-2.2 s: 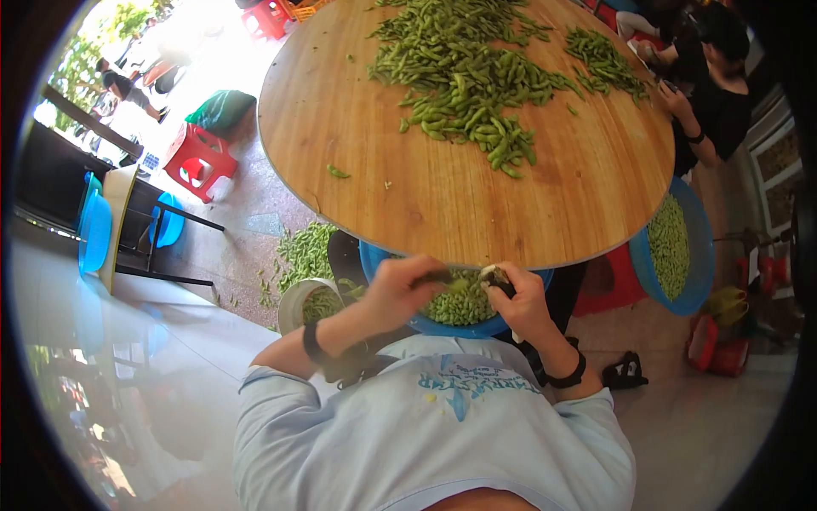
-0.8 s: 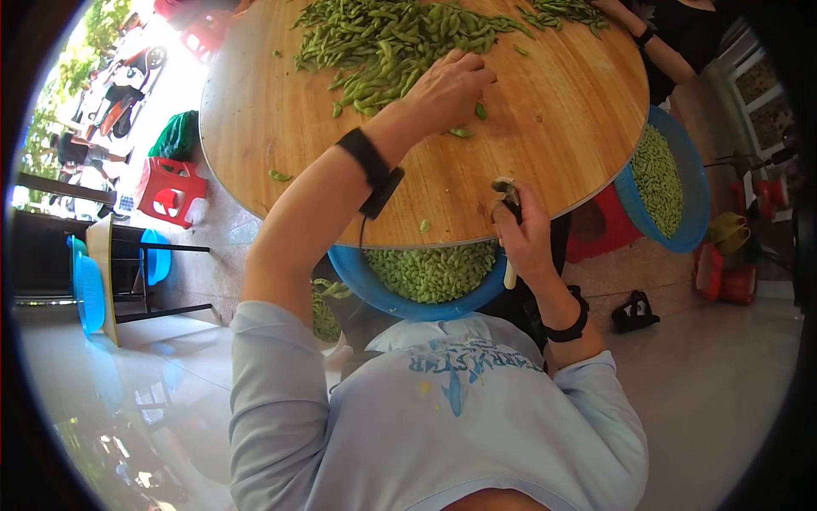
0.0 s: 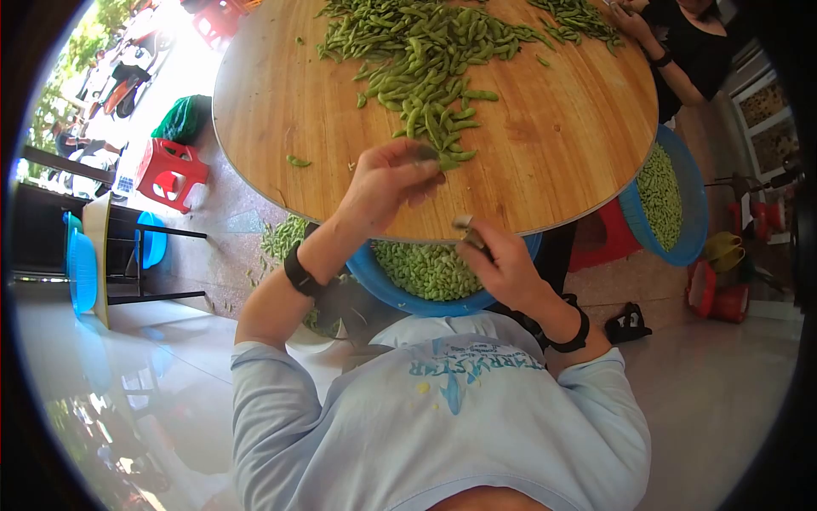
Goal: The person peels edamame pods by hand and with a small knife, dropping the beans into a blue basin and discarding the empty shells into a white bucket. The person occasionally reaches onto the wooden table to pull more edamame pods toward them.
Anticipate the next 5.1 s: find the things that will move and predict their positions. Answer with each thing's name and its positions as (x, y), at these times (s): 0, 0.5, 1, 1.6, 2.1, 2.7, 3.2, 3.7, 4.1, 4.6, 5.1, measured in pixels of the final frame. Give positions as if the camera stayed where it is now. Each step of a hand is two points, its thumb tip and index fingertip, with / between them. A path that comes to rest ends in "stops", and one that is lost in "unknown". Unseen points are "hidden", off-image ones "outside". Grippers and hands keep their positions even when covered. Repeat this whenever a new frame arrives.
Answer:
small knife with cream handle: (480, 248) (491, 274) (489, 278) (497, 292) (489, 298) (505, 276) (500, 289) (487, 271) (520, 256) (503, 278) (506, 269)
green edamame pod: (442, 165) (471, 207) (469, 214) (463, 226) (461, 218) (472, 237) (474, 260) (479, 263) (482, 265) hidden hidden
left hand: (429, 163)/(430, 152) (458, 216)/(459, 204) (455, 223)/(454, 206) (445, 238)/(445, 220) (446, 220)/(445, 213) (460, 251)/(457, 240) (474, 261)/(471, 242) (471, 281)/(485, 257) (463, 283)/(475, 249) (374, 210)/(391, 193) (455, 199)/(461, 191)
right hand: (465, 251)/(459, 229) (483, 231)/(463, 202) (477, 237)/(460, 210) (480, 230)/(464, 224) (478, 239)/(464, 242) (488, 233)/(482, 221) (480, 243)/(479, 247) (471, 268)/(473, 257) (501, 250)/(501, 241) (483, 243)/(470, 225) (502, 218)/(481, 194)

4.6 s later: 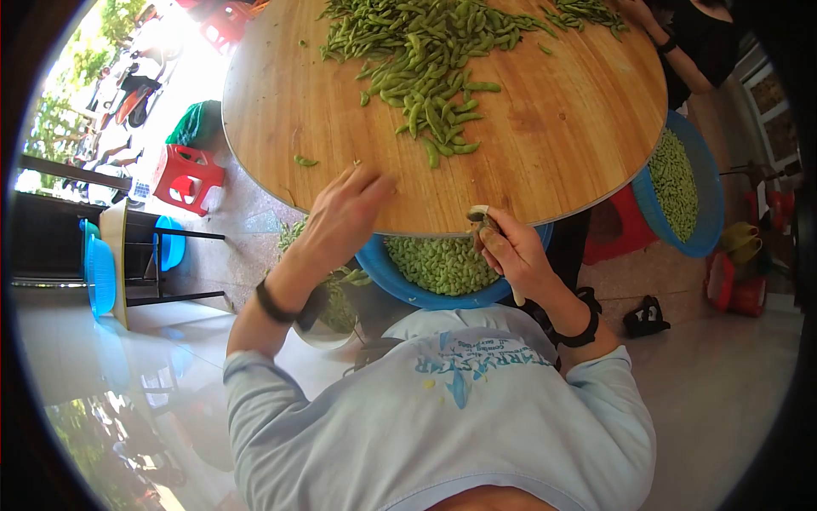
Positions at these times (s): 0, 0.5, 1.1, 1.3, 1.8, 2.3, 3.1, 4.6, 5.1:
small knife with cream handle: (507, 271) (509, 261) (498, 274) (497, 276) (504, 281) (499, 273) (482, 238) (491, 270) (491, 276)
green edamame pod: hidden (469, 185) (470, 207) (471, 211) (467, 212) (466, 211) (460, 254) hidden hidden
left hand: (376, 206)/(391, 188) (456, 191)/(462, 183) (457, 219)/(462, 219) (455, 220)/(458, 218) (459, 223)/(456, 210) (452, 222)/(458, 216) (441, 282)/(445, 268) (451, 216)/(458, 212) (447, 216)/(453, 210)
right hand: (485, 235)/(473, 217) (503, 209)/(483, 186) (489, 226)/(469, 198) (490, 223)/(468, 202) (495, 214)/(480, 211) (472, 226)/(467, 207) (471, 246)/(469, 230) (478, 222)/(456, 202) (477, 226)/(456, 219)

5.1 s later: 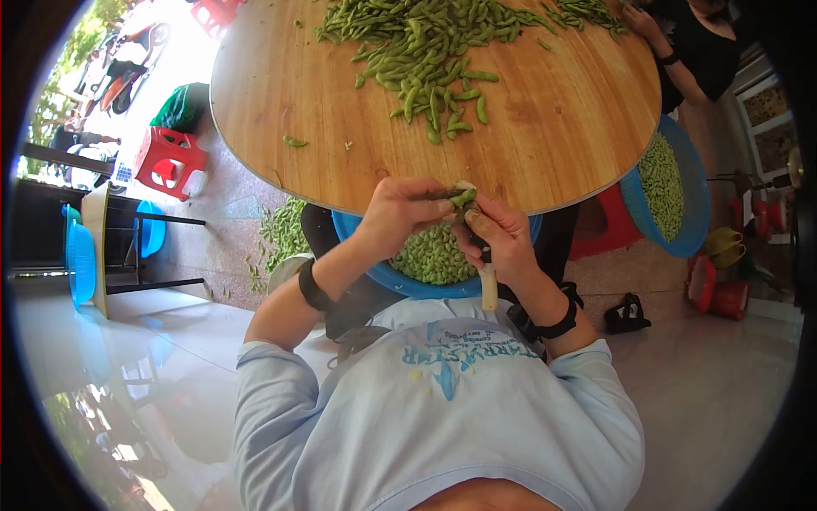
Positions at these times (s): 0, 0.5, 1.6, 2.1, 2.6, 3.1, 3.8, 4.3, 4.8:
small knife with cream handle: (486, 263) (495, 267) (487, 266) (494, 258) (485, 258) (474, 260) (481, 230) (489, 251) (510, 252)
green edamame pod: (463, 198) (466, 191) (465, 224) hidden hidden hidden hidden hidden hidden
green edamame pod: hidden hidden hidden hidden hidden (446, 188) (460, 212) hidden hidden
left hand: (443, 201)/(449, 196) (446, 207)/(447, 193) (424, 249)/(444, 220) (410, 157)/(428, 142) (432, 179)/(433, 160) (444, 202)/(446, 182) (449, 213)/(448, 192) (380, 238)/(386, 225) (464, 126)/(467, 113)
right hand: (474, 212)/(452, 204) (481, 199)/(461, 197) (469, 229)/(463, 219) (475, 232)/(463, 208) (480, 204)/(465, 183) (464, 211)/(445, 187) (464, 229)/(455, 196) (469, 253)/(468, 232) (509, 209)/(496, 181)

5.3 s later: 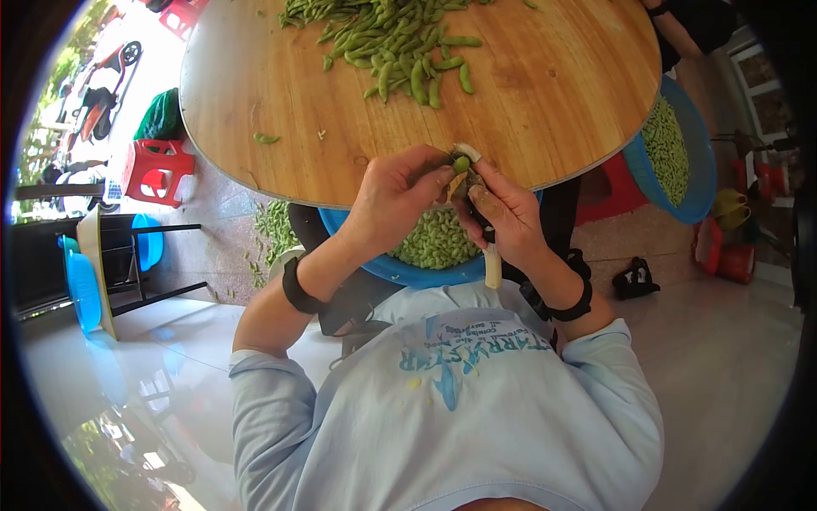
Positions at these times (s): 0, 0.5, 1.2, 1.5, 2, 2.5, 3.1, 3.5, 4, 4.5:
small knife with cream handle: (490, 244) (486, 241) (481, 236) (502, 248) (497, 252) (490, 256) (499, 265) (495, 269) (487, 220) (484, 233)
green edamame pod: (461, 165) (456, 203) hidden hidden hidden hidden hidden hidden hidden hidden
green edamame pod: hidden hidden (370, 90) (371, 86) (463, 171) (464, 181) (456, 192) (463, 190) (461, 198) (463, 233)
left hand: (447, 173)/(452, 174) (438, 189)/(449, 191) (364, 143)/(356, 136) (380, 85)/(373, 74) (446, 183)/(450, 182) (443, 189)/(442, 182) (447, 210)/(438, 196) (445, 204)/(443, 194) (444, 213)/(447, 206) (459, 240)/(456, 221)
right hand: (477, 189)/(458, 152) (469, 211)/(459, 179) (460, 242)/(458, 217) (481, 212)/(468, 181) (484, 189)/(452, 162) (480, 197)/(454, 170) (486, 193)/(460, 189) (488, 197)/(464, 191) (464, 214)/(469, 176) (475, 232)/(473, 213)

